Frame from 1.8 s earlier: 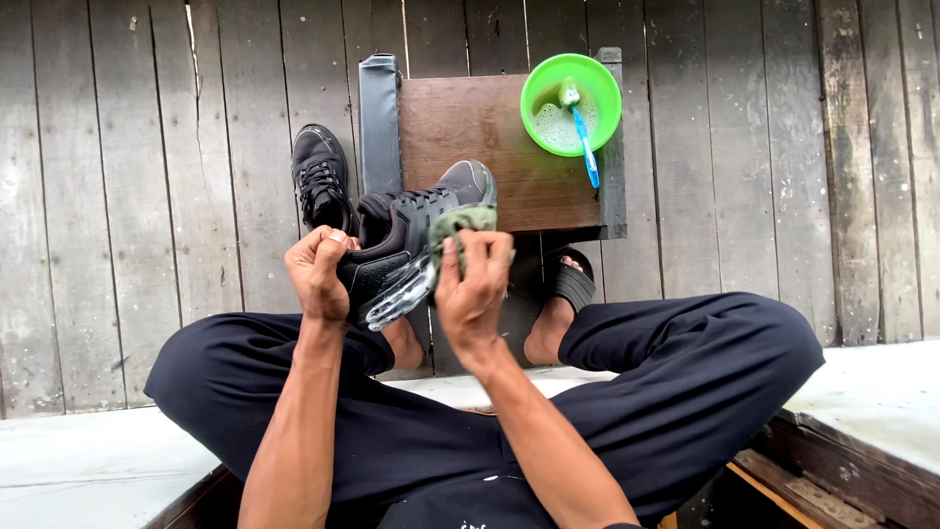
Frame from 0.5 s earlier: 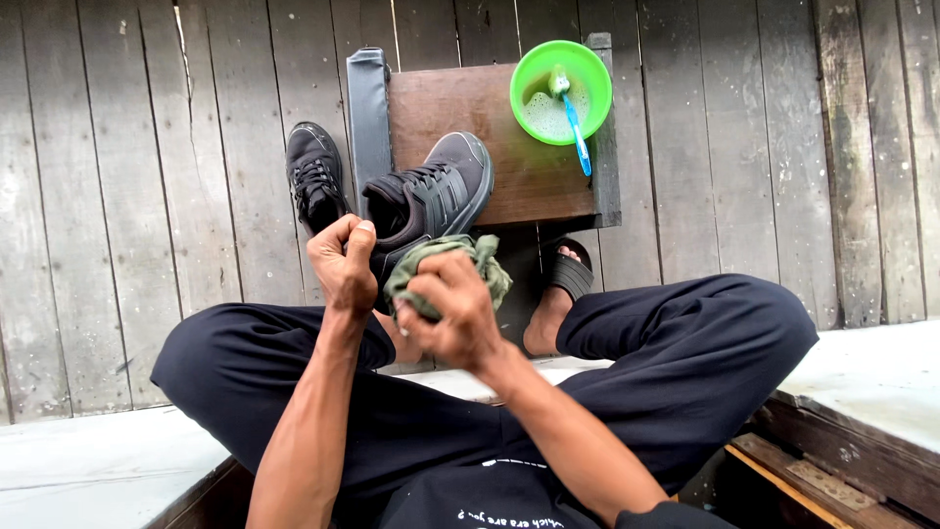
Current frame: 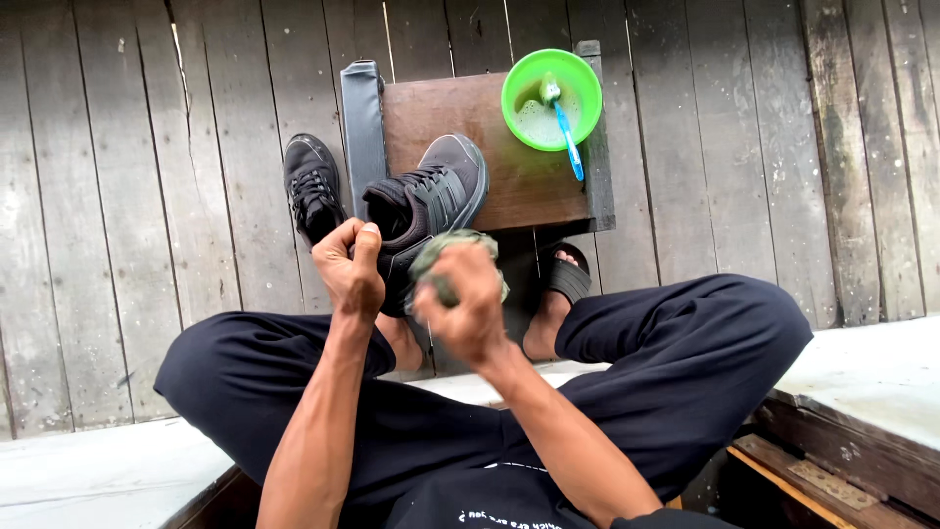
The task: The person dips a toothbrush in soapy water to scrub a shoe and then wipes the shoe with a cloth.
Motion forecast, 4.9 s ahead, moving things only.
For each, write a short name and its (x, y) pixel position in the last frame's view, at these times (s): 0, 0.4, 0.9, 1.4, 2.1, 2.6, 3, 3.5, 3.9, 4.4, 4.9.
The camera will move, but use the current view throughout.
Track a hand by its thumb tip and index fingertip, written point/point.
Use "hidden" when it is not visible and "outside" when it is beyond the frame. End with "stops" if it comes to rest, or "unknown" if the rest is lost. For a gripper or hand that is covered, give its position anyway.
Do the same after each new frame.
black sneaker: (420, 210) (426, 201) (424, 197) (402, 202) (421, 208) (411, 247) (409, 244) (412, 247) (401, 222) (396, 218) (405, 223)
olive green cloth: (458, 264) (473, 269) (469, 267) (500, 276) (443, 290) (566, 286) (612, 251) (578, 233) stops
left hand: (372, 225)/(370, 258) (383, 228)/(381, 261) (385, 217)/(387, 250) (335, 212)/(348, 234) (355, 212)/(363, 236) (316, 245)/(312, 273) (312, 255)/(310, 283) (304, 212)/(323, 244) (355, 245)/(316, 204) (360, 247)/(306, 196) (368, 244)/(335, 225)
right hand: (422, 275)/(434, 275) (417, 297)/(431, 294) (430, 289)/(425, 274) (451, 322)/(445, 328) (415, 319)/(403, 308) (609, 248)/(610, 239) (655, 181)/(687, 165) (519, 183)/(522, 168) (502, 147)/(503, 150) (567, 149)/(596, 127) (594, 155)/(597, 148)

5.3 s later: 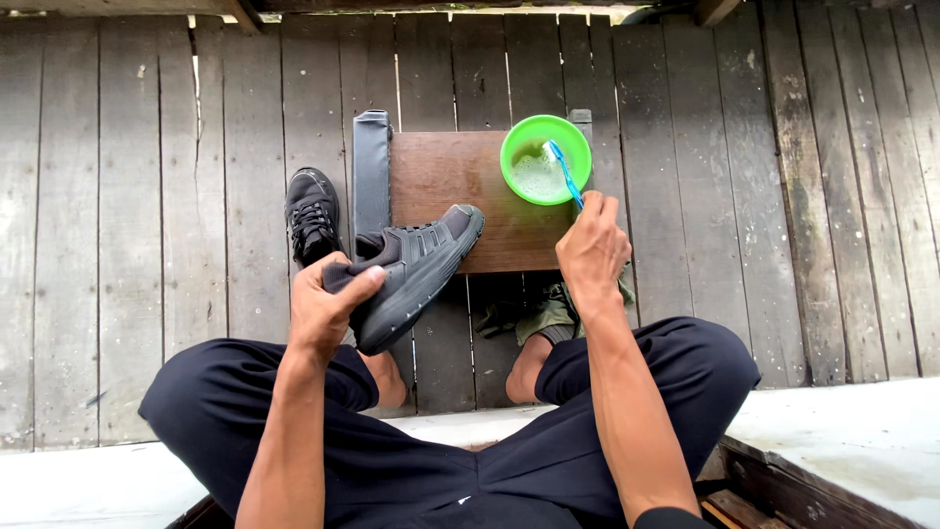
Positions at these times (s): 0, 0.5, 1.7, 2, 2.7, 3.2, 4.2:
black sneaker: (407, 272) (402, 270) (410, 261) (412, 265) (421, 260) (422, 260) (407, 262)
blue toothbrush: (568, 179) (564, 175) (471, 262) (470, 274) (480, 266) (464, 272) (489, 256)
left hand: (381, 274)/(357, 288) (333, 240)/(344, 256) (335, 256)/(352, 264) (322, 268)/(340, 266) (413, 319)/(343, 238) (402, 323)/(369, 243) (379, 323)/(364, 237)
right hand: (587, 223)/(584, 206) (580, 212)/(579, 204) (480, 294)/(482, 308) (480, 301)/(480, 318) (491, 293)/(486, 310) (487, 297)/(484, 310) (489, 292)/(482, 303)

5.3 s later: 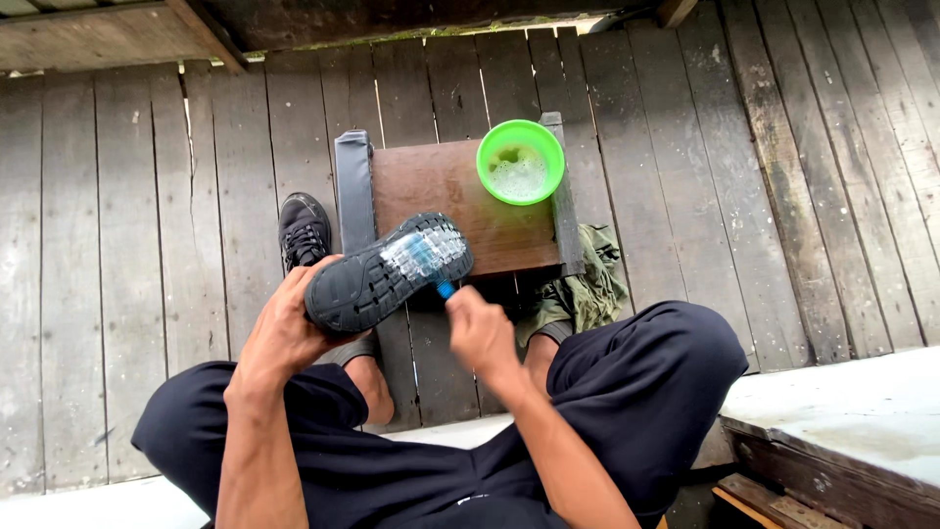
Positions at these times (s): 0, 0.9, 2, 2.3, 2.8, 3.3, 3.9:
blue toothbrush: (438, 278) (458, 280) (437, 290) (439, 296) (467, 279) (481, 277) (464, 284)
right hand: (458, 298)/(458, 312) (473, 309)/(471, 325) (463, 314)/(463, 327) (461, 313)/(461, 325) (477, 309)/(477, 321) (483, 312)/(481, 322) (475, 311)/(471, 325)

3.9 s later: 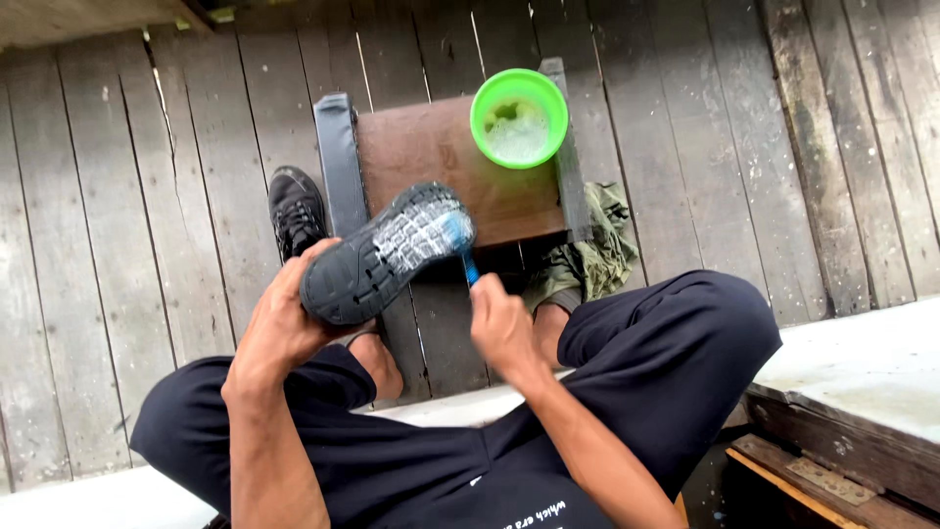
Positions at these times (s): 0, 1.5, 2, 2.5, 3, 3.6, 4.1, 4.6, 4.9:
blue toothbrush: (467, 259) (448, 240) (448, 261) (469, 238) (444, 264) (466, 260) (456, 268) (430, 285) (425, 274)
right hand: (479, 286)/(476, 301) (471, 265)/(465, 279) (472, 289)/(468, 305) (473, 276)/(469, 287) (467, 293)/(465, 305) (473, 299)/(471, 311) (474, 296)/(472, 309) (468, 307)/(468, 323) (460, 295)/(460, 306)

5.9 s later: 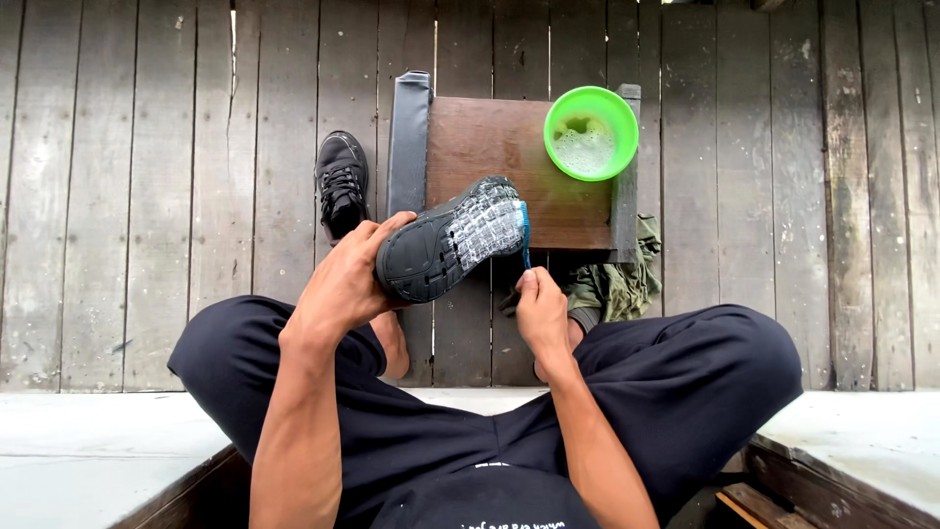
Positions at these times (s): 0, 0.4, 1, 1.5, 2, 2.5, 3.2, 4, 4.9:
blue toothbrush: (526, 242) (499, 255) (480, 262) (512, 246) (497, 262) (458, 283) (507, 263) (503, 270) (520, 254)
left hand: (411, 306)/(412, 217) (407, 305)/(413, 216) (413, 307)/(414, 214) (424, 309)/(426, 216) (426, 307)/(429, 217) (425, 308)/(429, 220) (430, 311)/(427, 220) (441, 313)/(426, 223) (432, 315)/(422, 222)
right hand: (518, 279)/(511, 293) (509, 284)/(502, 297) (503, 292)/(496, 307) (510, 288)/(504, 302) (504, 293)/(499, 310) (485, 309)/(482, 324) (505, 316)/(499, 327) (506, 317)/(504, 333) (517, 295)/(513, 303)

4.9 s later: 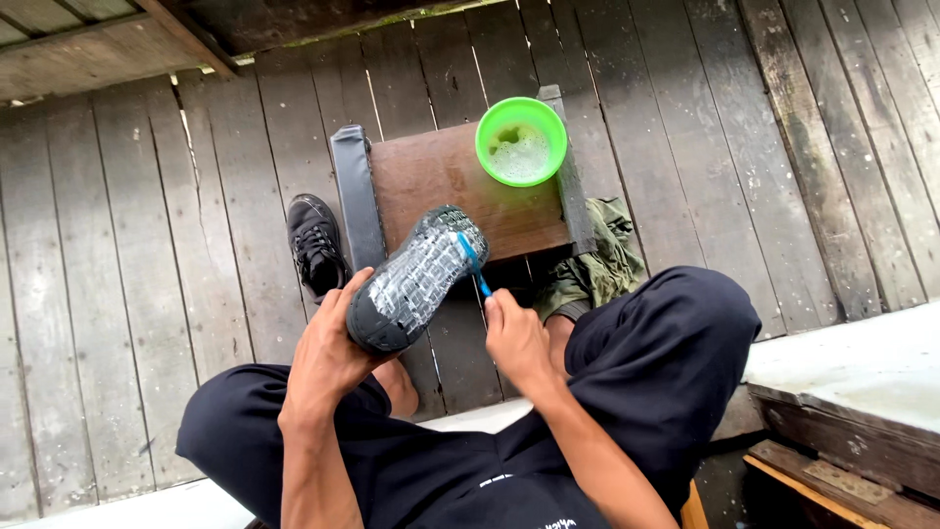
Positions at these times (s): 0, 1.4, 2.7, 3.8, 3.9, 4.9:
black sneaker: (417, 281) (403, 268) (412, 265) (406, 254) stops
blue toothbrush: (477, 273) (461, 250) (484, 240) (483, 253) (474, 260) (503, 246)
left hand: (400, 353)/(370, 268) (389, 339)/(361, 256) (392, 336)/(364, 253) (395, 316)/(355, 249) (396, 314)/(354, 245) (397, 319)/(364, 253)
right hand: (483, 313)/(483, 321) (485, 271)/(484, 282) (496, 262)/(494, 283) (500, 281)/(493, 290) (492, 285)/(488, 297) (512, 271)/(509, 286)

